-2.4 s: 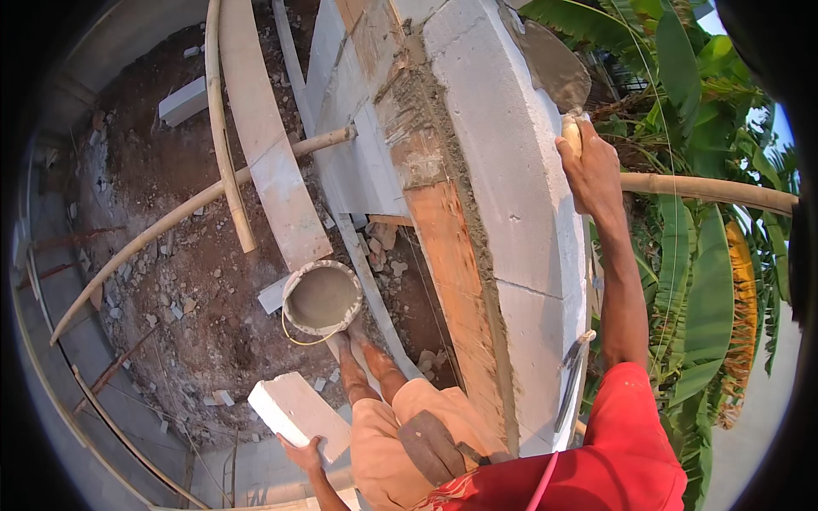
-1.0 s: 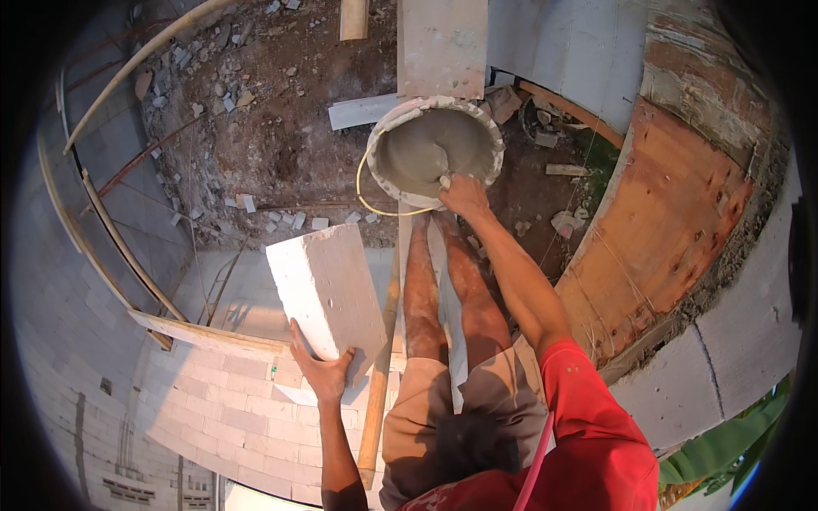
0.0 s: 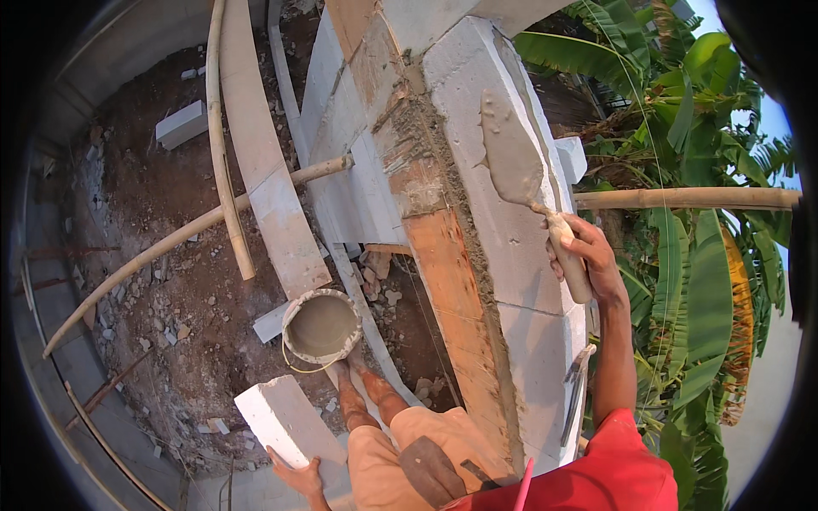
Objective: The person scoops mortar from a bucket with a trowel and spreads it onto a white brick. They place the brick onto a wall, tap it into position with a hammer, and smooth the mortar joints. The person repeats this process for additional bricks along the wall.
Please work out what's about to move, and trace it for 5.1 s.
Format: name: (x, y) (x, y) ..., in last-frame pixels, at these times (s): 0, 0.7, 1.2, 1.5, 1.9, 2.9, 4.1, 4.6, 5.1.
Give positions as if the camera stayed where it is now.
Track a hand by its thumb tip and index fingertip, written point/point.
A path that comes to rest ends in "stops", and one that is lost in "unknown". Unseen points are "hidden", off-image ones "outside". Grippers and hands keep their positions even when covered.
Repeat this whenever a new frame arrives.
pointed trowel with wooden handle: (527, 185) (549, 61) (574, 158) (594, 235) (554, 257) (356, 329) (367, 338) (331, 329) (380, 330)
white lightweight brick: (289, 423) (288, 436) (290, 438) (290, 431) (292, 421) (309, 435) (325, 406) (323, 397) (312, 391)
left hand: (318, 464)/(267, 448) (312, 472)/(263, 458) (316, 471)/(267, 456) (322, 466)/(269, 452) (323, 468)/(265, 450) (314, 486)/(317, 467) (299, 419)/(309, 399) (305, 411)/(313, 388) (307, 409)/(314, 383)
right hand: (565, 238)/(547, 225) (559, 88)/(565, 90) (589, 213)/(599, 197) (584, 289)/(599, 270) (545, 323)/(550, 306) (385, 344)/(385, 332) (379, 369)/(384, 361) (342, 338)/(342, 331) (394, 352)/(398, 346)

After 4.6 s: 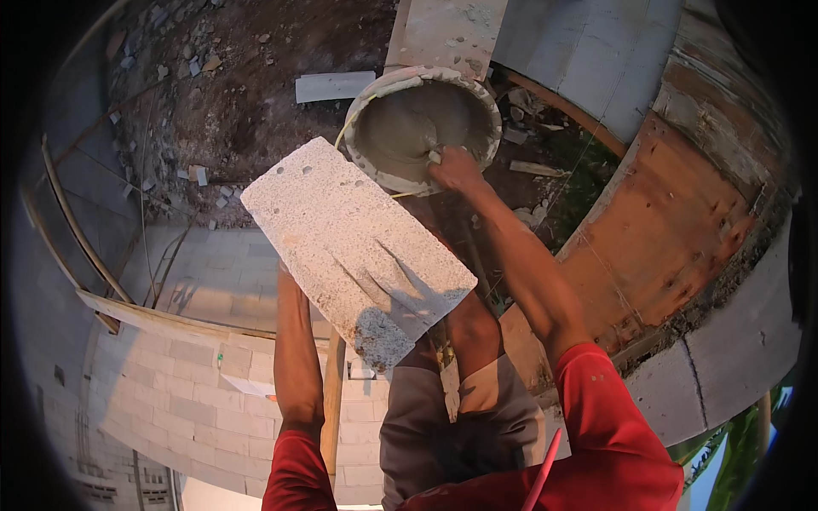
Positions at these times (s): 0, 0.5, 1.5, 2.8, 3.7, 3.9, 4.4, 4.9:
pointed trowel with wooden handle: (426, 143) (508, 205) (506, 346) (597, 254) hidden hidden (452, 180) (452, 180)
white lightweight brick: (355, 249) (345, 232) (426, 221) (458, 276) (498, 285) (644, 411) hidden hidden
left hand: (315, 263)/(346, 220) (320, 264)/(354, 217) (346, 251)/(386, 195) (359, 273)/(411, 205) (362, 360)/(356, 197) outside/(485, 344) unknown
right hand: (431, 165)/(435, 153) (527, 269)/(530, 258) (524, 453)/(553, 423) (595, 404)/(623, 368) (456, 234)/(472, 203) (485, 248)/(484, 217) unknown

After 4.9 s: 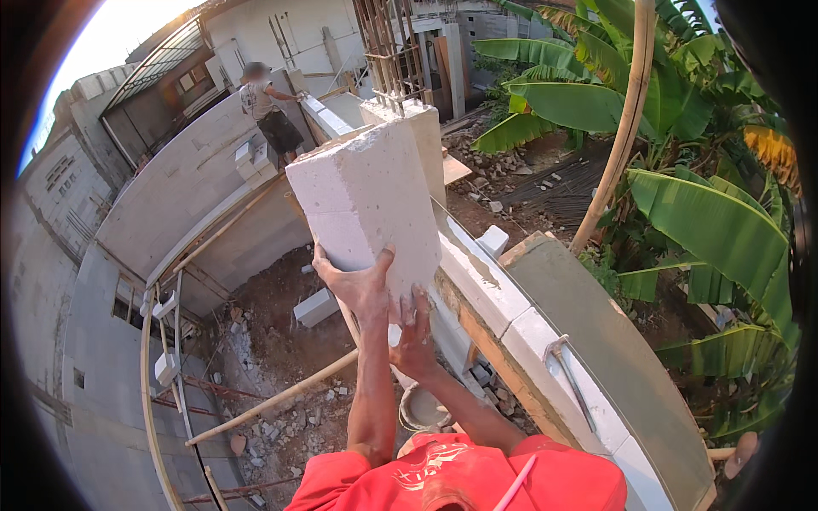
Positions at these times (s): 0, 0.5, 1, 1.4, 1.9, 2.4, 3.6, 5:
white lightweight brick: (367, 211) (427, 131) (438, 155) (437, 172) (435, 188) (443, 202) (438, 206) (438, 207)
left hand: (386, 249)/(320, 238) (452, 139)/(390, 149) (447, 146)/(446, 144) (460, 158)/(458, 162) (459, 173)/(449, 179) (439, 179)/(415, 186) (413, 173)/(396, 180) (407, 171)/(395, 177)
right hand: (371, 338)/(406, 296) (422, 213)/(450, 181) (453, 200)/(461, 168) (442, 208)/(454, 184) (439, 219)/(451, 194) (447, 219)/(459, 196) (449, 218)/(465, 195) (445, 245)/(480, 229)

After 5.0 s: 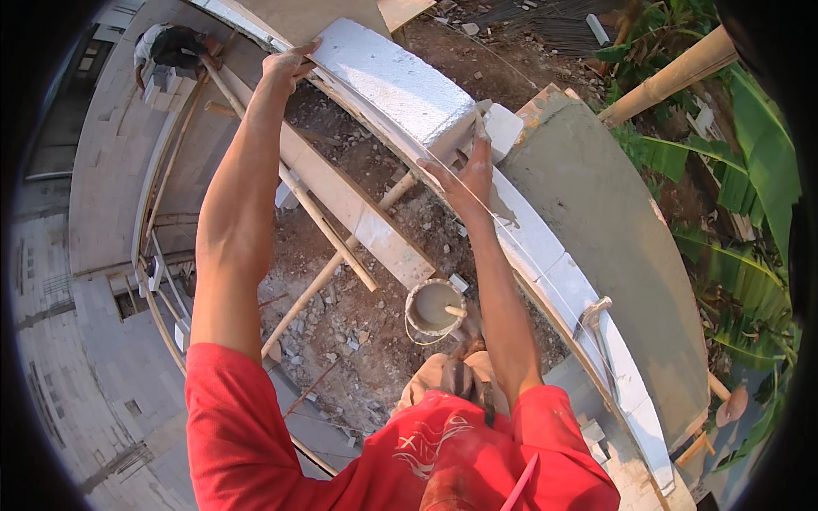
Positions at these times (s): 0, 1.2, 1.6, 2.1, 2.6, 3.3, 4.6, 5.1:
metal claw hammer: (603, 347) (576, 340) (542, 249) (508, 232) (497, 236) (443, 212) (382, 56) (338, 62)
left hand: (319, 40)/(306, 53) (315, 40)/(302, 52) (316, 41)/(305, 52) (316, 42)/(303, 54) (314, 41)/(305, 51) (344, 40)/(319, 53) (355, 44)/(339, 61) (355, 40)/(336, 54)
right hand: (416, 164)/(475, 120) (576, 346)/(557, 350) (538, 256)/(500, 259) (505, 240)/(469, 243) (497, 243)/(458, 241) (459, 203)/(433, 223) (489, 111)/(497, 83) (429, 83)/(435, 72)

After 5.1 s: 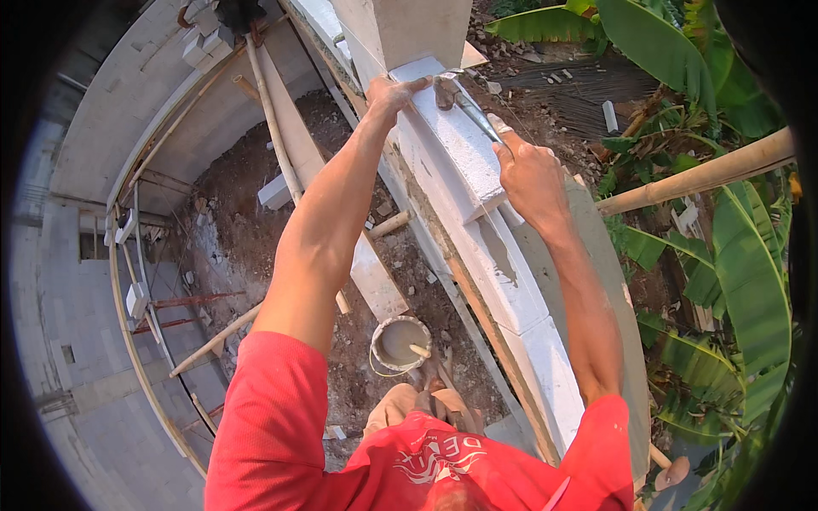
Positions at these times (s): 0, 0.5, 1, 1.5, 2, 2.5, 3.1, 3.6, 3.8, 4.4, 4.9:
metal claw hammer: (476, 118) (449, 263) (487, 292) (465, 261) (468, 269) (450, 303) (504, 173) (472, 119) (458, 122) (446, 122) (438, 143)
left hand: (433, 81)/(406, 85) (430, 82)/(405, 88) (420, 77)/(398, 85) (420, 77)/(391, 83) (411, 74)/(385, 76) (415, 75)/(391, 78) (428, 82)/(403, 88) (382, 117)/(359, 119) (337, 278)/(336, 272) (347, 412)/(349, 409) (349, 400)/(350, 396)
right hand: (499, 151)/(502, 142) (458, 304)/(450, 319) (482, 279)/(465, 290) (463, 265)/(441, 272) (464, 266)/(439, 270) (444, 312)/(433, 319) (507, 214)/(520, 200) (451, 94)/(454, 104) (442, 101)/(449, 110) (443, 105)/(461, 103) (427, 272)/(430, 256)

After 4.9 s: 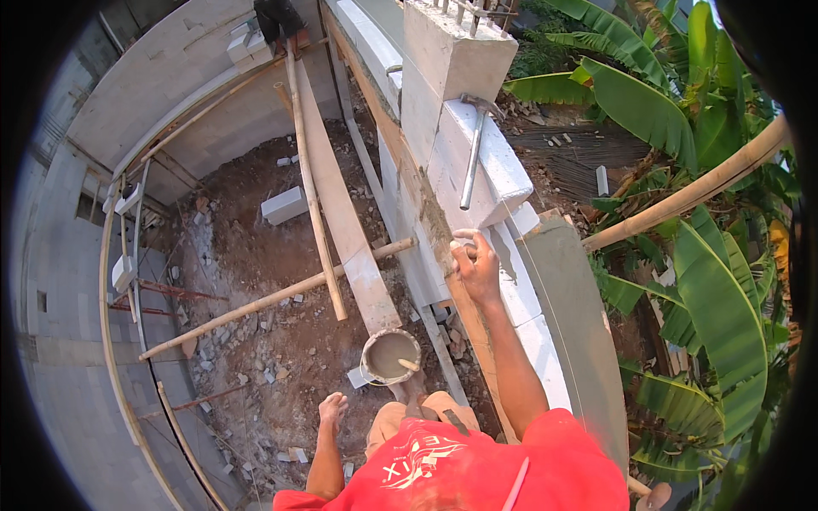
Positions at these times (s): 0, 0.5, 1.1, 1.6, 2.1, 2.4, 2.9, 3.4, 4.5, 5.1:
pointed trowel with wooden handle: (406, 364) (406, 364) (403, 361) (407, 364) (415, 356) (413, 374) (439, 359) (508, 293) (510, 371) (464, 383)
mortar bucket with yellow handle: (391, 356) (391, 356) (391, 356) (390, 355) (384, 356) (391, 353) (412, 329) (419, 301) (437, 338) (468, 361)
left hand: (340, 394)/(340, 393) (378, 417)/(378, 418) (407, 383)/(407, 387) (380, 375)/(381, 378) (415, 364)/(408, 374) (433, 372)/(420, 380) (429, 343)/(422, 349) (415, 293)/(418, 309) (434, 324)/(433, 342) (479, 350)/(471, 364)
right hand: (455, 249)/(456, 240) (444, 403)/(452, 402) (406, 369)/(408, 360) (412, 367)/(413, 364) (424, 364)/(428, 355) (418, 379)/(425, 376) (458, 380)/(455, 379) (522, 325)/(517, 325) (501, 401)/(514, 390) (472, 402)/(469, 403)

